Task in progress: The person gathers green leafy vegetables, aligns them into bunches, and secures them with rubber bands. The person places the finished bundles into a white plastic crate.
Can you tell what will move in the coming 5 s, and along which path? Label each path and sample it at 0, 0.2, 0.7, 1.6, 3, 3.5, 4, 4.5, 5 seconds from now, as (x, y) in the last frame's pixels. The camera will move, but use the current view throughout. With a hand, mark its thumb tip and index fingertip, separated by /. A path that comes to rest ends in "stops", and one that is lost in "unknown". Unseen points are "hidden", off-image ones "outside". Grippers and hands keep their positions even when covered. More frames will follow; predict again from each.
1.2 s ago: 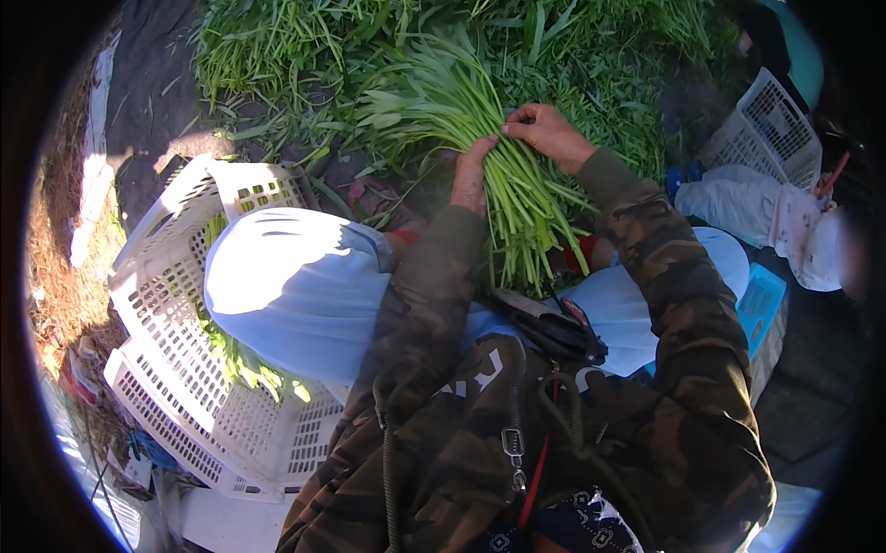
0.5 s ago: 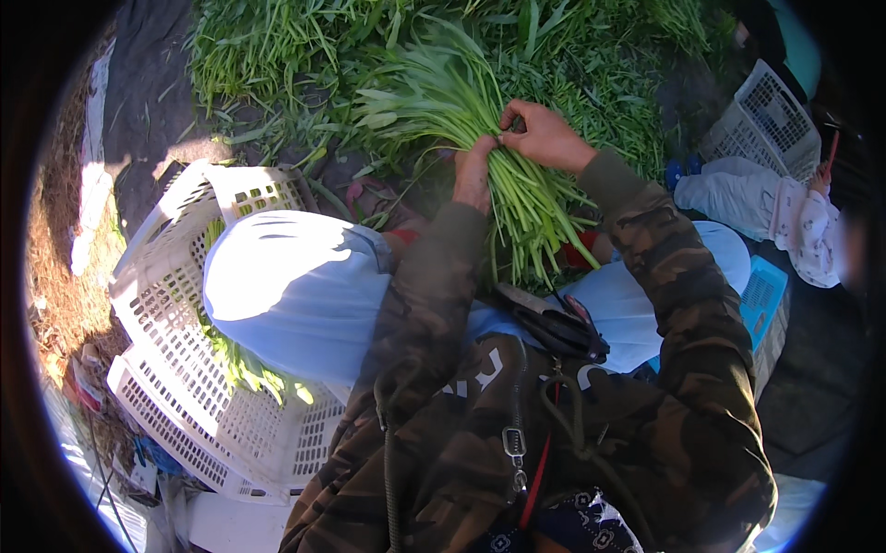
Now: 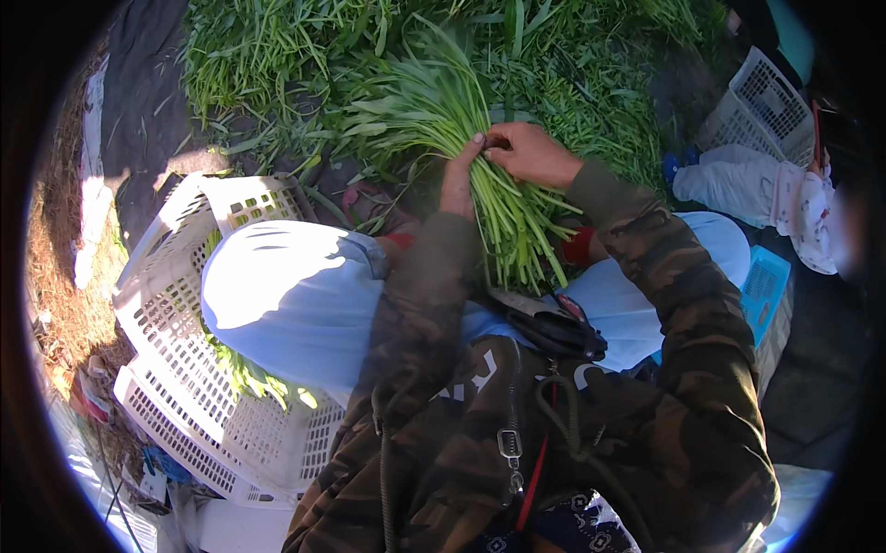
left hand: (480, 136)/(501, 139) (480, 133)/(499, 132) (478, 138)/(488, 141) (467, 139)/(482, 137) (486, 147)/(486, 143) (483, 150)/(489, 148) (490, 141)/(489, 137) (490, 146)/(487, 141) (466, 148)/(476, 149)
right hand: (490, 148)/(493, 150) (508, 116)/(507, 124) (494, 134)/(497, 130) (497, 106)/(494, 113) (485, 144)/(490, 157) (486, 138)/(478, 154) (470, 106)/(455, 140) (473, 163)/(491, 141) (480, 156)/(473, 147)

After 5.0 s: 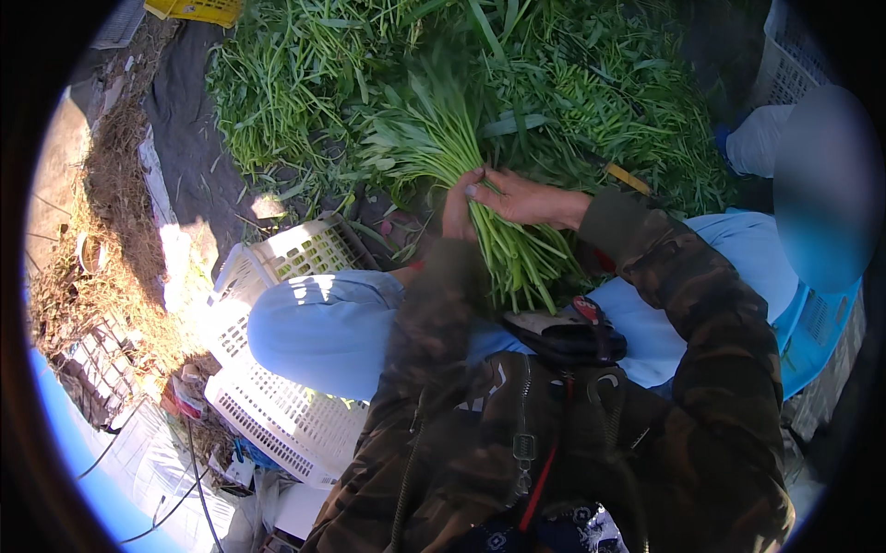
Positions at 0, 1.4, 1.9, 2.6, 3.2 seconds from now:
bunch of green leafy vegetables: (469, 180) (467, 139) (470, 134) (478, 131) (480, 109)
left hand: (475, 169)/(489, 167) (502, 138)/(496, 139) (499, 139)/(492, 134) (455, 138)/(491, 51) (420, 82)/outside
right hand: (468, 188)/(481, 168) (450, 146)/(466, 143) (458, 144)/(464, 133) (461, 147)/(451, 134) (446, 135)/(445, 74)

